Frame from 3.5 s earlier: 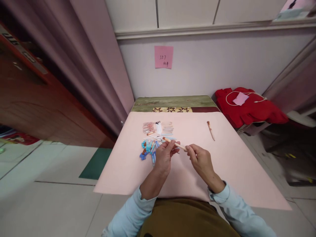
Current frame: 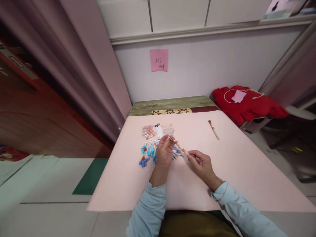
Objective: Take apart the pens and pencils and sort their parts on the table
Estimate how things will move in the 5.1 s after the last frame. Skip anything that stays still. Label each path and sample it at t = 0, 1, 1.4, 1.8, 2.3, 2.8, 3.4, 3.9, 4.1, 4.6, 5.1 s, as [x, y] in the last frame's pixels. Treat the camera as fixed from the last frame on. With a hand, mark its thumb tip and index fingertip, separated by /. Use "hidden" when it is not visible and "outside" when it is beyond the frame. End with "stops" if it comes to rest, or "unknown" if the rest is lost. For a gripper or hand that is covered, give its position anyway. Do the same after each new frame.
beige pen with orange patterned barrel: [182, 149] [184, 150] [184, 151] [184, 152] [184, 148] [203, 128] [213, 127] [213, 126] [214, 127] [215, 130] [215, 130]
small brown pen topper: [171, 138] [173, 139] [174, 140] [176, 140] [176, 139] [199, 117] [209, 118] [210, 119] [210, 120] stops
left hand: [169, 138]/[167, 136] [171, 138]/[169, 137] [172, 139]/[171, 137] [174, 139]/[171, 138] [180, 142]/[173, 136] [187, 145]/[178, 134] [194, 152]/[197, 146] [194, 151]/[197, 147] [195, 153]/[198, 149] [184, 148]/[185, 148] [143, 150]/[140, 149]
right hand: [189, 156]/[187, 156] [189, 155]/[187, 156] [188, 156]/[187, 156] [186, 156]/[188, 154] [188, 154]/[187, 152] [208, 137]/[207, 138] [219, 129]/[219, 131] [217, 130]/[218, 130] [217, 131]/[220, 131] [188, 139]/[188, 139] [173, 144]/[174, 145]

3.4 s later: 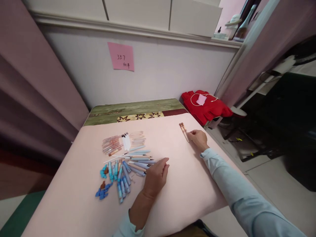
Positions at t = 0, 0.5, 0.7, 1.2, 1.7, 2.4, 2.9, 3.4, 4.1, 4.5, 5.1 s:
left hand: [167, 166]/[169, 159] [167, 165]/[169, 160] [168, 168]/[171, 162] [156, 166]/[157, 165] [101, 180]/[97, 179] [116, 172]/[117, 172] [128, 167]/[129, 166] [136, 174]/[136, 170] [138, 177]/[138, 165] [142, 177]/[147, 173] [124, 177]/[127, 173]
right hand: [189, 134]/[190, 136] [188, 136]/[189, 135] [188, 136]/[190, 136] [160, 152]/[160, 151] [145, 160]/[145, 160] [147, 160]/[146, 161] [150, 156]/[147, 156] [151, 157]/[150, 157] [146, 170]/[146, 168] [154, 162]/[154, 164] [152, 167]/[153, 164]

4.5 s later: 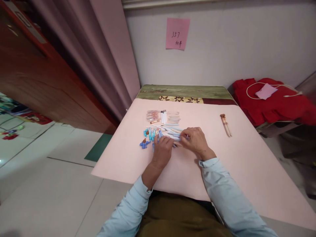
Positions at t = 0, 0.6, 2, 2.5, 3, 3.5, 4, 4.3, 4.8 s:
short orange patterned pen barrel: hidden hidden hidden hidden [170, 130] [172, 131] [139, 134] [149, 129] [155, 137]
left hand: [171, 144]/[175, 143] [159, 137]/[161, 136] [158, 130]/[157, 130] [159, 132]/[158, 129] [170, 128]/[168, 128] [177, 135]/[173, 131] [145, 132]/[141, 132] [150, 133]/[149, 128] [150, 135]/[154, 135]
right hand: [183, 137]/[183, 138] [181, 140]/[182, 138] [178, 135]/[178, 137] [179, 134]/[179, 136] [174, 136]/[174, 136] [174, 137]/[173, 137] [176, 135]/[175, 134] [171, 144]/[171, 144] [173, 142]/[173, 143]

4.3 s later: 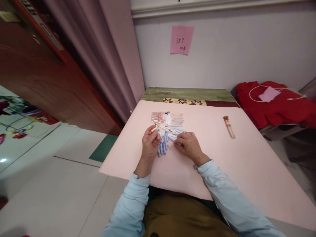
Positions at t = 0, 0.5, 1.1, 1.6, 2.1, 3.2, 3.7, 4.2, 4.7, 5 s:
short orange patterned pen barrel: [155, 129] [160, 136] [154, 135] [156, 134] [157, 134] [167, 139] [165, 140] [158, 133] [168, 137] [169, 139]
left hand: [156, 132]/[155, 128] [156, 134]/[160, 134] [153, 132]/[153, 132] [155, 133]/[155, 131] [156, 133]/[156, 132] [166, 139]/[166, 138] [162, 138]/[164, 139] [156, 135]/[157, 133] [165, 137]/[165, 136] [168, 141]/[168, 138]
right hand: [176, 144]/[176, 144] [178, 142]/[177, 143] [176, 144]/[177, 145] [171, 148]/[173, 147] [174, 146]/[175, 148] [173, 144]/[175, 146] [170, 144]/[173, 142] [180, 145]/[179, 145] [176, 141]/[177, 138] [174, 142]/[175, 139]

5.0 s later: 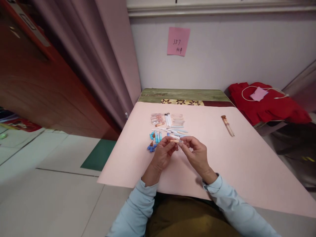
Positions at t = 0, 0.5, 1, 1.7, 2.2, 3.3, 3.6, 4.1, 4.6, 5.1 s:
short orange patterned pen barrel: [175, 141] [178, 141] [183, 144] [188, 144] [190, 140] [188, 129] [188, 126] [189, 123] [186, 128] [191, 127]
left hand: [174, 143]/[173, 140] [175, 143]/[175, 140] [176, 145]/[177, 144] [179, 146]/[178, 141] [189, 148]/[185, 144] [179, 134]/[182, 135] [183, 123]/[185, 126] [183, 125]/[182, 124] [177, 123]/[182, 123] [185, 126]/[184, 127]
right hand: [180, 143]/[181, 140] [182, 143]/[183, 141] [181, 145]/[182, 143] [189, 144]/[189, 141] [189, 141]/[197, 138] [184, 149]/[192, 128] [193, 131]/[193, 117] [196, 124]/[196, 122] [189, 128]/[188, 127] [195, 127]/[195, 124]

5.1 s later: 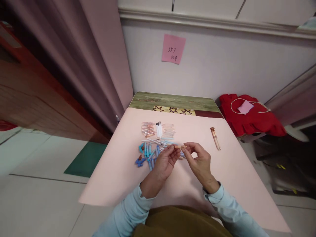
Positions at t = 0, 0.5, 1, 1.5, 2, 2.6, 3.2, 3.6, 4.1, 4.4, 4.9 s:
short orange patterned pen barrel: [181, 147] [179, 152] [171, 150] [178, 152] [178, 153] [176, 150] [150, 139] [148, 143] [159, 146] [164, 150] [174, 159]
left hand: [175, 146]/[174, 146] [179, 149]/[178, 149] [169, 145]/[168, 146] [175, 153]/[171, 151] [180, 155]/[179, 151] [176, 153]/[172, 151] [148, 141]/[149, 138] [147, 143]/[148, 140] [157, 147]/[157, 147] unknown
right hand: [185, 149]/[185, 145] [182, 155]/[179, 151] [179, 156]/[180, 148] [179, 153]/[179, 149] [181, 151]/[177, 151] [182, 151]/[181, 150] [171, 161]/[170, 161] [163, 159]/[162, 158] [171, 157]/[171, 157] [174, 157]/[173, 156] [174, 163]/[177, 160]

